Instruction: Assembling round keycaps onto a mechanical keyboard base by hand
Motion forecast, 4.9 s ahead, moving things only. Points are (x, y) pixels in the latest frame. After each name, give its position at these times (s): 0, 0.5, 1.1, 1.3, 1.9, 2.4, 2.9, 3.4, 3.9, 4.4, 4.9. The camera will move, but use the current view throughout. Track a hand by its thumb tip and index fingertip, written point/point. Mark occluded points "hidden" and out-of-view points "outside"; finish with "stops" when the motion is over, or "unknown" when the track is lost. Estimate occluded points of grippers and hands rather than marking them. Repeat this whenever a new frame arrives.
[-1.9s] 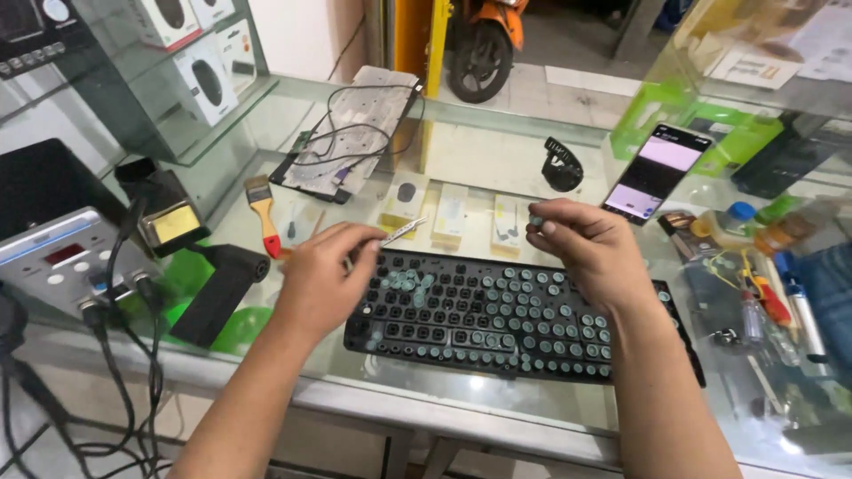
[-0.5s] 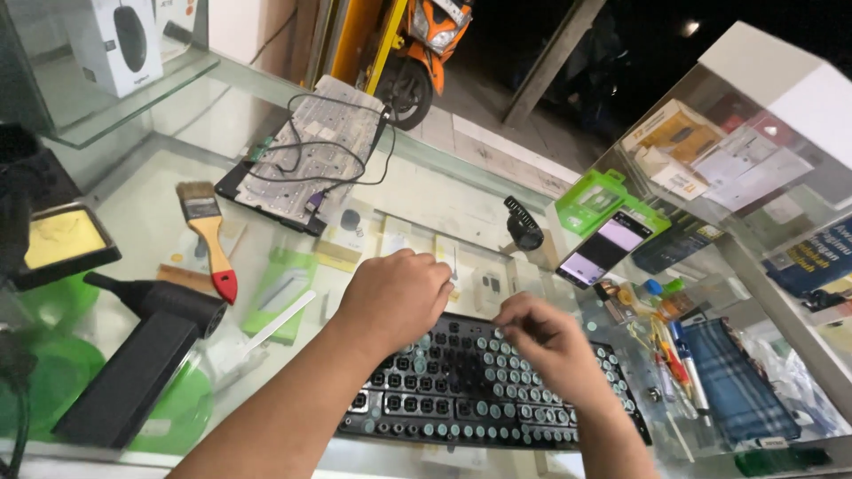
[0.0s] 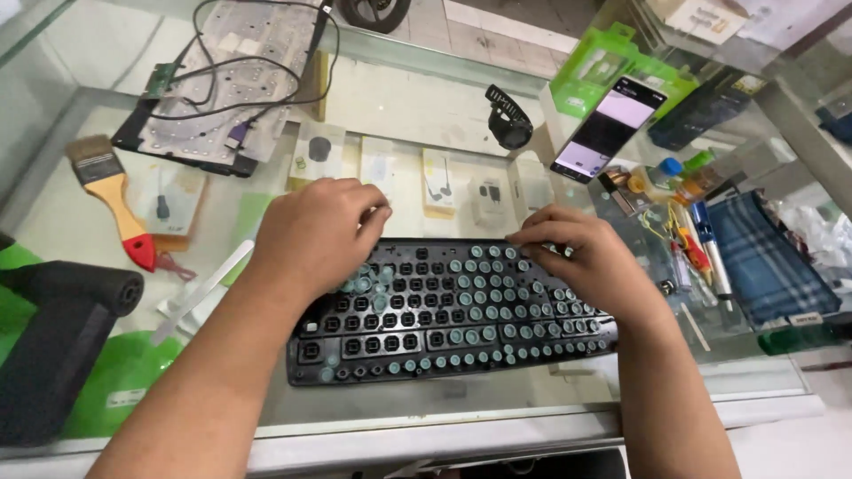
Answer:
round teal keycap: hidden (528, 256) (438, 258) (431, 258) hidden hidden (423, 248) (423, 248) (423, 248) (423, 248) hidden
left hand: (380, 212)/(379, 215) (389, 220)/(387, 220) (383, 212)/(384, 216) (383, 211)/(385, 217) (388, 218)/(388, 221) (390, 219)/(389, 223) (385, 217)/(387, 222) (386, 217)/(387, 219) (383, 237)/(385, 242) (402, 268)/(402, 272) (457, 280)/(454, 270)
right hand: (527, 248)/(515, 239) (546, 264)/(533, 260) (446, 269)/(442, 255) (441, 267)/(437, 253) (431, 271)/(426, 269) (435, 257)/(432, 254) (452, 259)/(448, 255) (451, 273)/(450, 272) (453, 270)/(448, 269) (493, 239)/(483, 230) (518, 227)/(506, 220)

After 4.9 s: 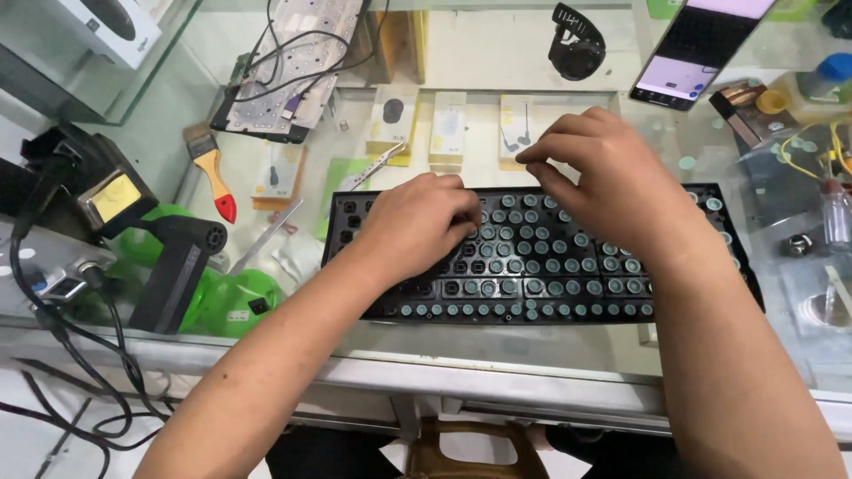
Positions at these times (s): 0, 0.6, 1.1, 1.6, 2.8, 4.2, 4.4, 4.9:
left hand: (474, 231)/(475, 221) (469, 236)/(463, 230) (470, 234)/(462, 239) (454, 219)/(451, 211) (435, 227)/(430, 221) (382, 213)/(384, 216) (405, 219)/(406, 215) (422, 227)/(422, 224)
right hand: (532, 169)/(520, 163) (537, 165)/(526, 162) (541, 165)/(539, 164) (546, 167)/(541, 165) (549, 167)/(541, 165) (540, 171)/(532, 170) stops

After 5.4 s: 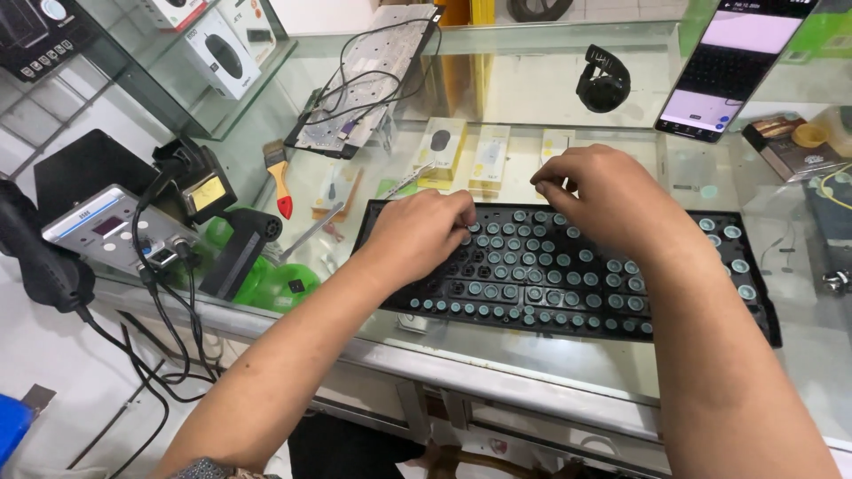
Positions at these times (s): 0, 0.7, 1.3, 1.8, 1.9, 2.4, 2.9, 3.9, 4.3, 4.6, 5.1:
left hand: (460, 235)/(463, 224) (409, 210)/(414, 207) (408, 208)/(407, 207) (413, 208)/(409, 206) (417, 200)/(419, 194) (398, 195)/(402, 198) (389, 200)/(397, 202) (373, 201)/(378, 204) (371, 195)/(379, 197) (370, 212)/(375, 212) (371, 209)/(374, 210)

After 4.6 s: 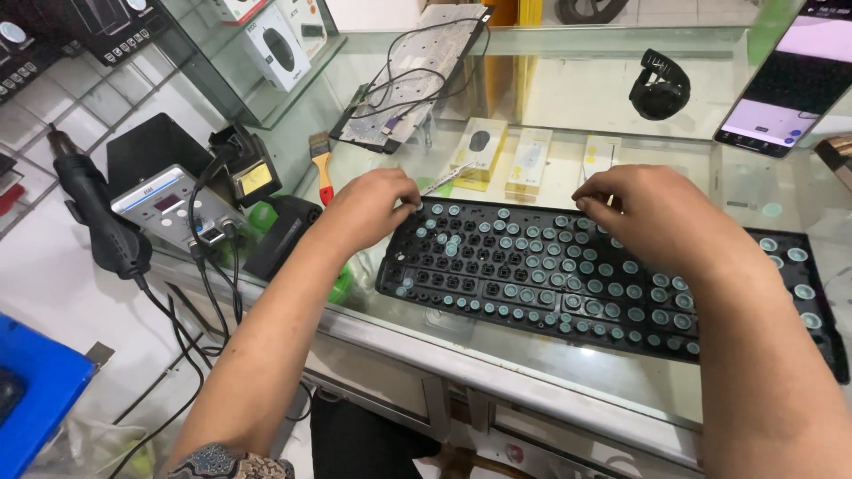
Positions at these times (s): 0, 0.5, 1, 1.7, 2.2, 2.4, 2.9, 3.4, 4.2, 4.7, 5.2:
left hand: (410, 209)/(414, 208) (411, 205)/(414, 207) (408, 217)/(409, 217) (406, 216)/(407, 213) (391, 215)/(391, 216) (367, 194)/(351, 215) (446, 243)/(445, 238) (469, 248)/(469, 246) (477, 266)/(473, 255) (485, 239)/(482, 234) (479, 252)/(475, 249)

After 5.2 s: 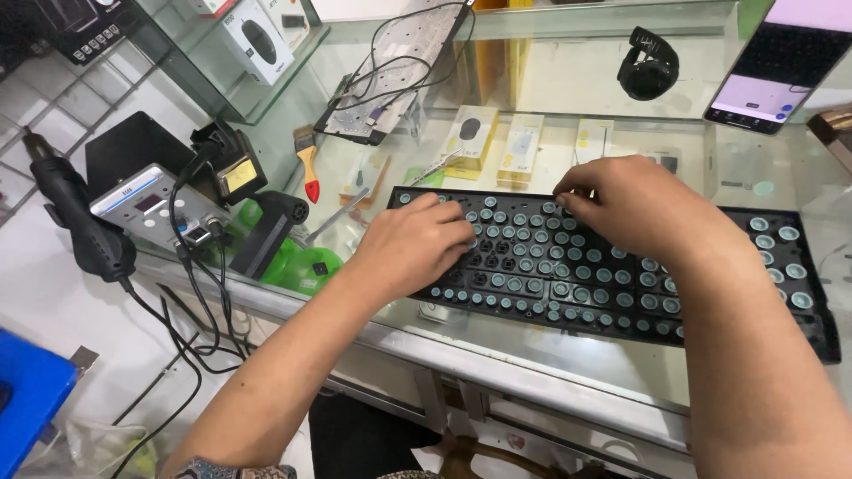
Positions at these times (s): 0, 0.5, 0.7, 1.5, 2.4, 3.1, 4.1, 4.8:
metal tweezers: (433, 168) (433, 168) (433, 168) (433, 168) (443, 232) (441, 249) (444, 247) (354, 171)
left hand: (465, 241)/(461, 238) (462, 235)/(459, 230) (477, 240)/(475, 234) (329, 210)/(339, 210) (439, 246)/(439, 229) (435, 254)/(440, 246) (431, 250)/(437, 244) (353, 180)/(354, 169)
right hand: (566, 199)/(560, 200) (567, 198)/(559, 199) (564, 200)/(559, 202) (577, 185)/(574, 185) (569, 186)/(565, 191) (566, 191)/(563, 194) (567, 196)/(563, 200) (570, 198)/(566, 199)

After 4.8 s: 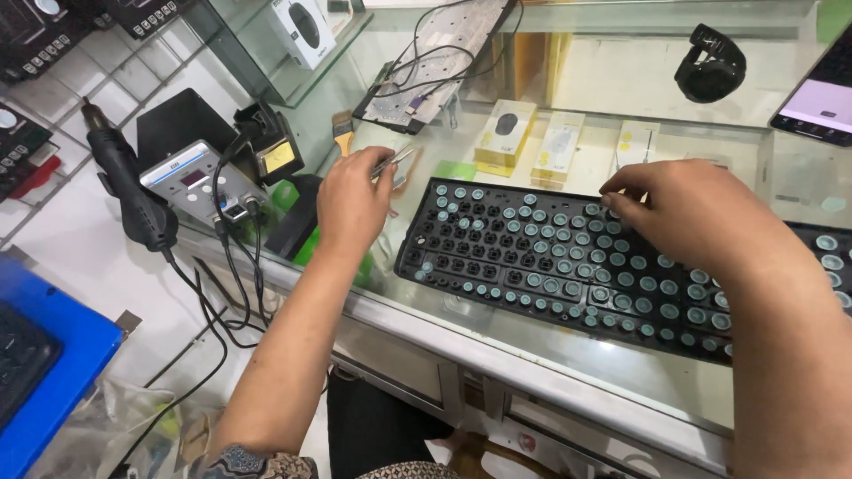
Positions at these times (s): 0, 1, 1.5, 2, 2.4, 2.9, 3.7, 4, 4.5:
metal tweezers: (393, 160) (400, 194) stops
left hand: (390, 169)/(392, 158) (427, 270)/(430, 261) (494, 270)/(494, 266) (531, 261)/(540, 259) (463, 222)/(476, 214) (472, 231)/(470, 226) (458, 179)/(470, 176) (474, 196)/(475, 197) (490, 215)/(494, 218)

